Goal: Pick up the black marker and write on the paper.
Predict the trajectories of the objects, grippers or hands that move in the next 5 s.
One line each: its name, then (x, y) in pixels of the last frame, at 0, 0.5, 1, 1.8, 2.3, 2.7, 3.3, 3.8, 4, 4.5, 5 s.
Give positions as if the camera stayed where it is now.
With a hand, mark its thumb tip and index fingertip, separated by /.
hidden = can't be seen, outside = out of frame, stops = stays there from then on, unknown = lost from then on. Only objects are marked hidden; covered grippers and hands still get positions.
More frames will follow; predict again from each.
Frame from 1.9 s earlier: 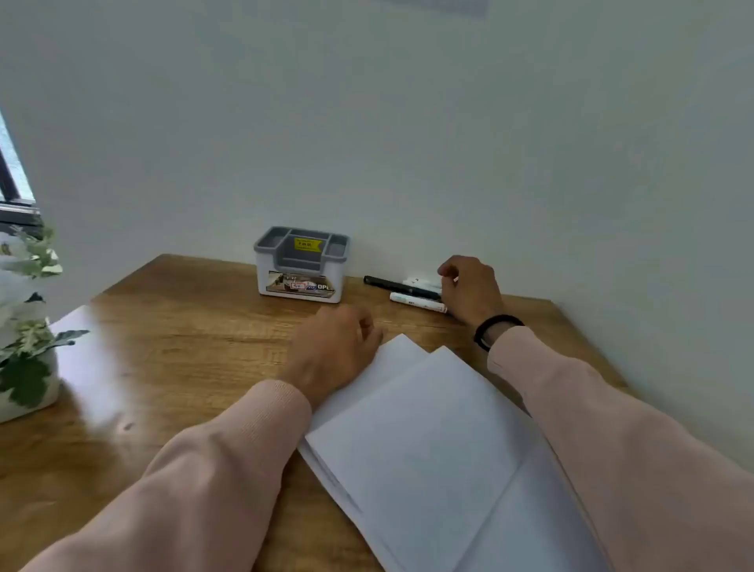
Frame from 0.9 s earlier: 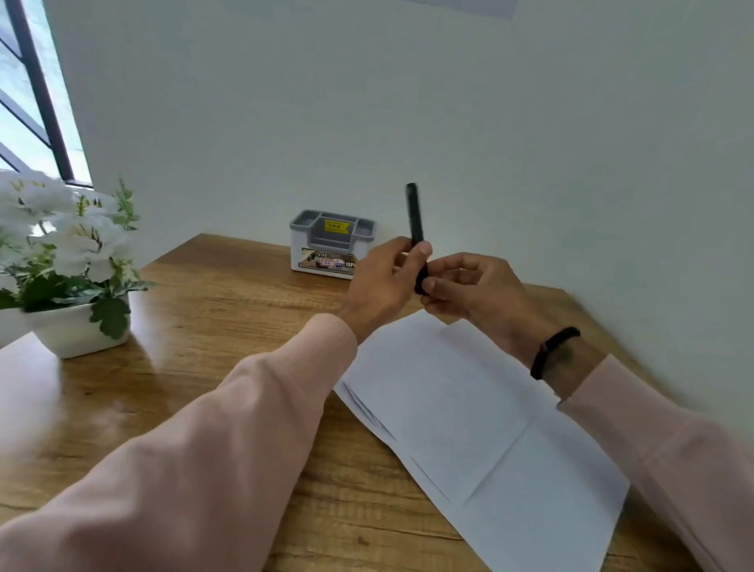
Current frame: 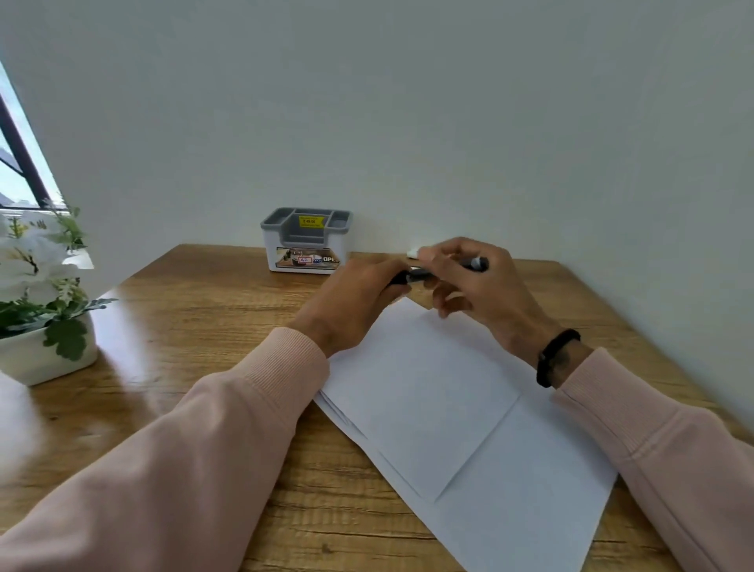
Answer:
black marker: (437, 270) (425, 271) (427, 277) (445, 263) (415, 317) (426, 308) (387, 379) (371, 375) (374, 374) (374, 369) (379, 367)
left hand: (406, 281)/(413, 271) (400, 275)/(409, 262) (405, 277)/(412, 277) (350, 229)/(343, 237) (361, 349)/(368, 335) (368, 365)/(389, 324) (349, 379)/(388, 345) (349, 376)/(387, 337) stops
right hand: (422, 247)/(423, 262) (426, 277)/(416, 259) (418, 277)/(426, 283) (451, 264)/(436, 235) (405, 314)/(418, 298) (408, 278)/(393, 292) (363, 395)/(358, 385) (352, 396)/(355, 401) (359, 394)/(360, 402) (361, 386)/(364, 395) (363, 383)/(366, 393)

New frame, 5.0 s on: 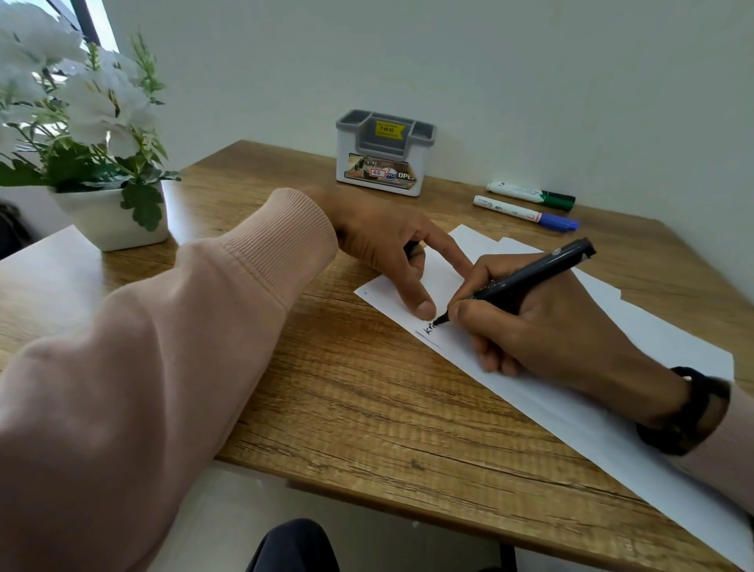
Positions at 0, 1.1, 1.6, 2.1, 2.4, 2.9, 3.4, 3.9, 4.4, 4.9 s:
black marker: (516, 282) (524, 275) (527, 274) (527, 270) (562, 252) (555, 230) (542, 247) (547, 235) (541, 194) (559, 244)
left hand: (430, 299)/(474, 267) (430, 301)/(475, 269) (430, 299)/(475, 267) (431, 301)/(474, 268) (432, 301)/(473, 268) (420, 239)/(455, 238) (457, 247)/(483, 245) (460, 225)/(497, 196) (520, 211)/(520, 181) (546, 251)/(554, 219)
right hand: (455, 307)/(455, 318) (461, 296)/(465, 310) (463, 291)/(472, 306) (464, 287)/(469, 302) (486, 262)/(488, 276) (557, 204)/(502, 206) (554, 215)/(505, 225) (517, 209)/(540, 216) (561, 184)/(539, 217) (503, 226)/(553, 283)

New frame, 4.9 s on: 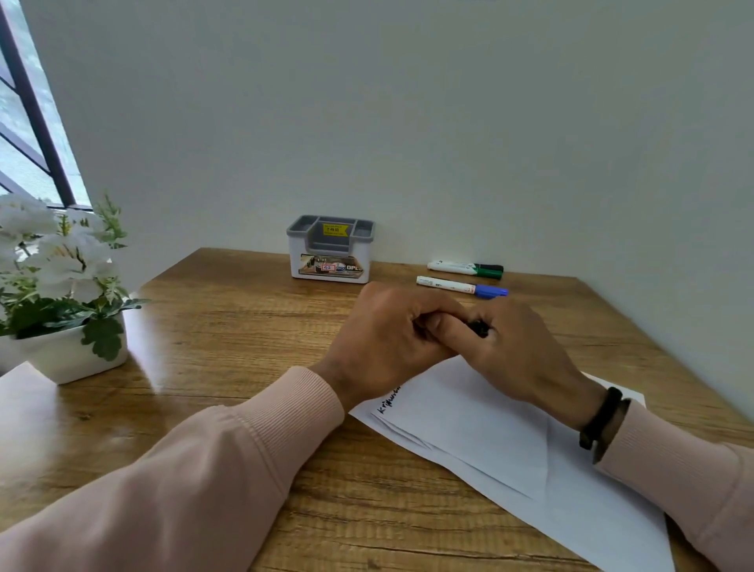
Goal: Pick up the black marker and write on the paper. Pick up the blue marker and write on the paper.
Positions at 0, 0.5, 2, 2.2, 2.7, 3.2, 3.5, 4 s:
black marker: (474, 328) (466, 321) (385, 197) (370, 209) (363, 223) stops
white marker with blue cap: (462, 287) (462, 287) (462, 287) (462, 287) (462, 287) (458, 263) (459, 287) (463, 308)
left hand: (466, 334)/(468, 307) (455, 324)/(460, 302) (381, 313)/(396, 307) (376, 309)/(386, 307) (369, 306)/(372, 308) (372, 299)/(372, 302) (415, 302)/(420, 260) (410, 313)/(422, 303)
right hand: (429, 316)/(480, 358) (434, 301)/(449, 347) (382, 196)/(399, 162) (361, 209)/(367, 187) (466, 266)/(470, 267) (483, 275)/(478, 264) (436, 290)/(450, 288) (429, 300)/(417, 314)

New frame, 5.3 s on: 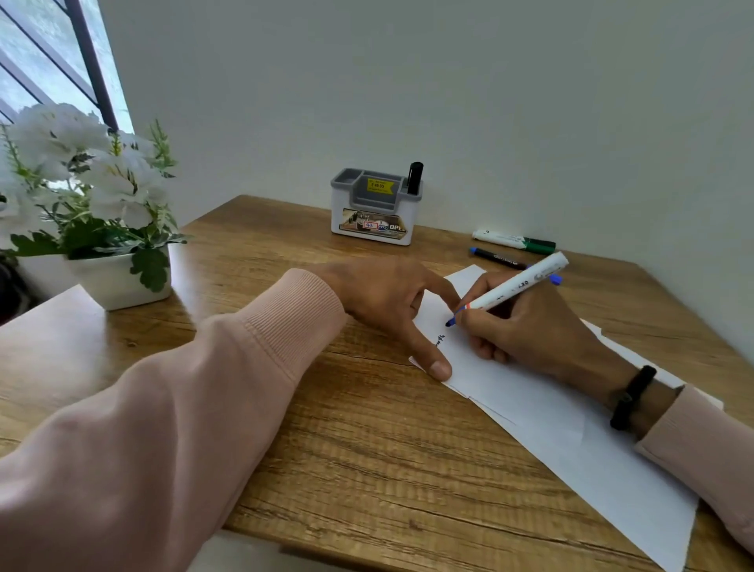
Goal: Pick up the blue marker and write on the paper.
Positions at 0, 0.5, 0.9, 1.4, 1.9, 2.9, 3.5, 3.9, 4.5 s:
white marker with blue cap: (509, 289) (502, 292) (503, 291) (512, 283) (520, 285) (514, 298) (519, 293) (526, 289) (566, 276)
left hand: (451, 358)/(473, 303) (451, 351)/(471, 302) (452, 353)/(474, 304) (450, 350)/(466, 303) (450, 344)/(464, 302) (453, 345)/(469, 308) (451, 344)/(468, 304) (449, 346)/(467, 305) (432, 199)/(456, 213)
right hand: (456, 314)/(460, 318) (449, 315)/(459, 322) (460, 313)/(464, 322) (464, 298)/(464, 315) (467, 291)/(460, 304) (470, 318)/(478, 325) (472, 307)/(481, 319) (478, 305)/(491, 317) (518, 248)/(488, 236)

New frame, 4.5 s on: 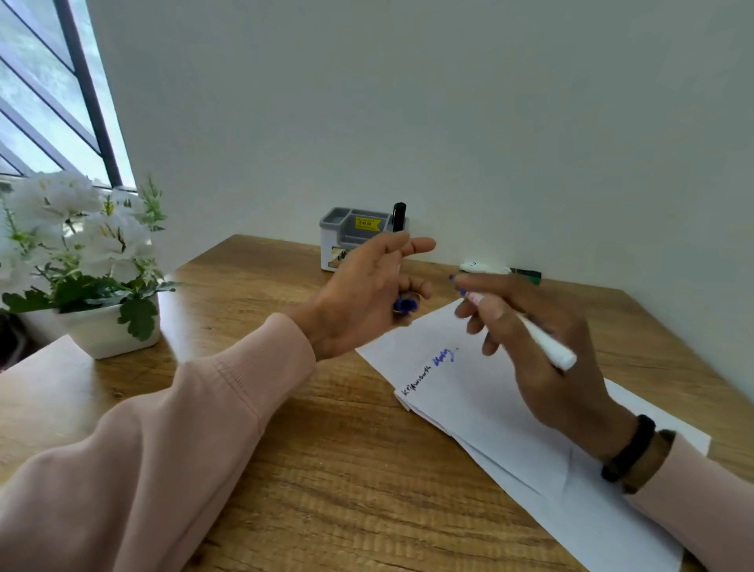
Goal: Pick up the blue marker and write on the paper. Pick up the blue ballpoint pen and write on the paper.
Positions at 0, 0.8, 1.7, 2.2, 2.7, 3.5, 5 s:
white marker with blue cap: (523, 327) (471, 342) (500, 340) (526, 301) (407, 231) (375, 206) (390, 221)
black and blue ballpoint pen: (494, 298) (494, 298) (494, 298) (494, 298) (494, 298) (494, 298) (561, 254)
left hand: (409, 243)/(436, 253) (410, 211)/(460, 251) (426, 225)/(521, 305) (473, 279)/(473, 285) (387, 226)/(381, 216) (370, 199)/(368, 174) (454, 287)/(454, 266)
right hand: (490, 292)/(462, 279) (447, 329)/(443, 314) (468, 322)/(415, 340) (496, 281)/(495, 307) (464, 291)/(457, 301) (455, 306)/(450, 317) (526, 267)/(528, 273)

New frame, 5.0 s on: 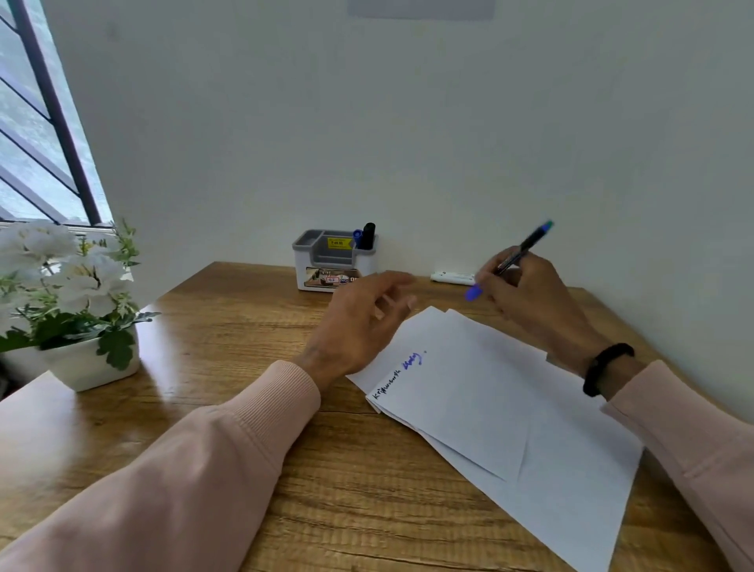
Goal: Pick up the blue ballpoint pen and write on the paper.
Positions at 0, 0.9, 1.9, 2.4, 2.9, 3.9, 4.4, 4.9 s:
black and blue ballpoint pen: (511, 259) (487, 290) (472, 319) (466, 321) (472, 320) (474, 317) (476, 314) (497, 309)
left hand: (414, 297)/(414, 277) (399, 316)/(402, 314) (423, 362)/(432, 342) (413, 351)/(431, 342) (416, 350)/(431, 342) (415, 351)/(427, 338) (414, 353)/(427, 339) (385, 283)/(405, 303)
right hand: (481, 274)/(484, 279) (447, 281)/(428, 302) (435, 344)/(436, 350) (434, 345)/(434, 351) (435, 341)/(439, 352) (437, 337)/(444, 347) (442, 335)/(444, 344) (470, 292)/(443, 306)

